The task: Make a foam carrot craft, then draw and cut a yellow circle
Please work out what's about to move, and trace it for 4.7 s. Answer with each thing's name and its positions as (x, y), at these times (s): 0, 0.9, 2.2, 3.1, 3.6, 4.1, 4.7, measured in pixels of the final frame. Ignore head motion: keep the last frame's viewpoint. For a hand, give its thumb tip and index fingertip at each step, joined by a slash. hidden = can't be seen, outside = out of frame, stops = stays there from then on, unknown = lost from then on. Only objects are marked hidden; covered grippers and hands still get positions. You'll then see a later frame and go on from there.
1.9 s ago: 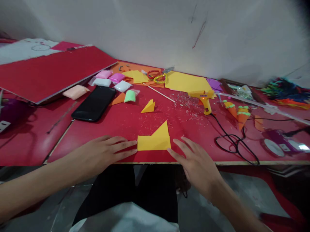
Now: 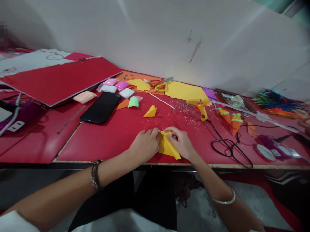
yellow folded paper sheet: (166, 146) (163, 146) (165, 148) (153, 143) (154, 141) (155, 140) (148, 131)
yellow rectangular paper strip: hidden (170, 142) (189, 146) (143, 91) (141, 86) (140, 82) (140, 82)
left hand: (157, 142)/(158, 137) (156, 143)/(157, 139) (155, 142)/(158, 139) (145, 94)/(143, 87) unknown
right hand: (168, 135)/(164, 132) (172, 139)/(171, 126) (193, 142)/(189, 139) (158, 149)/(163, 127) (161, 145)/(159, 131) (159, 146)/(162, 128) (160, 147)/(155, 130)

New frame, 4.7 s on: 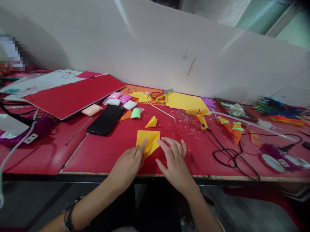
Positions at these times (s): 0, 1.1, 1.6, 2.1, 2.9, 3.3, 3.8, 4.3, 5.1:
yellow folded paper sheet: (149, 141) (153, 156) (153, 152) stops
left hand: (140, 158)/(149, 143) (140, 165)/(146, 160) (141, 158)/(134, 162) (140, 155)/(132, 161) (139, 154)/(131, 161) (139, 154)/(130, 160) (139, 157)/(135, 153) (133, 159)/(144, 151) (131, 160)/(142, 150)
right hand: (161, 157)/(156, 140) (169, 162)/(164, 161) (165, 153)/(167, 160) (164, 152)/(169, 159) (164, 151)/(168, 158) (166, 151)/(168, 157) (165, 151)/(168, 158) (161, 156)/(157, 148) (165, 166)/(160, 161)

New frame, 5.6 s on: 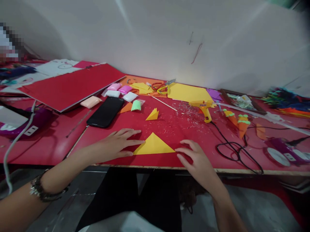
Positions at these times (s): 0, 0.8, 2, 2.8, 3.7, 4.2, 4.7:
yellow folded paper sheet: (154, 145) (156, 159) (160, 121) (158, 118) (158, 106) (158, 107) (160, 117)
left hand: (132, 152)/(143, 142) (153, 150)/(151, 152) (156, 118)/(148, 125) (148, 113)/(143, 123) (149, 108)/(148, 114) (153, 115)/(153, 117) (157, 128)/(156, 109)
right hand: (180, 155)/(175, 149) (160, 153)/(157, 154) (168, 114)/(165, 114) (177, 110)/(176, 114) (165, 110)/(161, 112) (160, 113)/(160, 112) (154, 117)/(153, 118)

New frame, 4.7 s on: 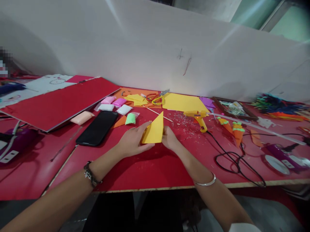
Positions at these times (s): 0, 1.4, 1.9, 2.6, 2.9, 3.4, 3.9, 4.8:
yellow folded paper sheet: (155, 131) (148, 121) (147, 119) (149, 122) (151, 124) (152, 124) (152, 128) (145, 126)
left hand: (152, 143)/(150, 123) (145, 125)/(145, 126) (145, 125)/(145, 128) (148, 128)/(148, 126) (148, 129)/(150, 129) (148, 131)/(149, 127) (149, 136)/(148, 130) (148, 129)/(148, 126)
right hand: (149, 132)/(148, 132) (158, 123)/(156, 127) (153, 126)/(151, 130) (151, 130)/(151, 131) (149, 132)/(149, 131) (149, 133)/(148, 130) (148, 136)/(148, 132) (152, 129)/(153, 119)

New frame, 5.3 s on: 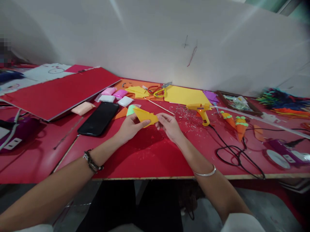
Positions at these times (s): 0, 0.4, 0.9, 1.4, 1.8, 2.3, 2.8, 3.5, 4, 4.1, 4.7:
yellow folded paper sheet: (146, 117) (146, 118) (144, 118) (144, 118) (149, 126) (153, 123) (154, 121) (149, 120) (151, 124) (153, 125) (155, 121)
left hand: (151, 121)/(150, 118) (151, 121)/(150, 118) (150, 120)/(149, 121) (150, 120)/(148, 123) (151, 123)/(145, 133) (152, 121)/(142, 130) (148, 117)/(139, 125) (145, 115)/(141, 124) (148, 118)/(142, 126) (149, 120)/(143, 128) (151, 123)/(144, 130)
right hand: (158, 116)/(155, 118) (157, 117)/(154, 125) (154, 120)/(152, 128) (152, 123)/(152, 130) (150, 126)/(152, 132) (154, 121)/(155, 128) (157, 118)/(156, 127) (149, 132)/(152, 109) (151, 126)/(148, 123) (152, 123)/(151, 123) (154, 120)/(152, 115)

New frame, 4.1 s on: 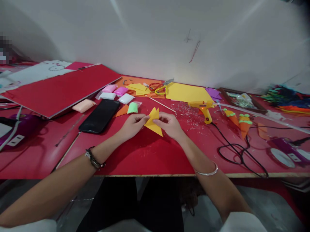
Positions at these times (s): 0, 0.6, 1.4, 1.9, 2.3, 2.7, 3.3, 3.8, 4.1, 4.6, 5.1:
yellow folded paper sheet: (154, 122) (156, 118) (155, 119) (154, 116) (154, 115) (154, 116) (155, 115) (158, 120) (158, 124) (158, 123) (156, 114)
left hand: (150, 117)/(144, 126) (152, 120)/(145, 128) (153, 122)/(147, 126) (150, 116)/(146, 122) (151, 120)/(150, 124) (153, 121)/(152, 129) (154, 122)/(151, 129) (153, 127)/(154, 133) (153, 129)/(151, 135) (155, 126)/(147, 133) (152, 120)/(146, 129)
right hand: (154, 121)/(152, 121) (155, 117)/(154, 113) (157, 115)/(154, 124) (157, 116)/(155, 104) (155, 122)/(151, 120) (155, 119)/(155, 118) (155, 117)/(156, 107) (153, 124)/(155, 123) (155, 119)/(156, 126) (159, 112)/(157, 123) (154, 118)/(156, 124)

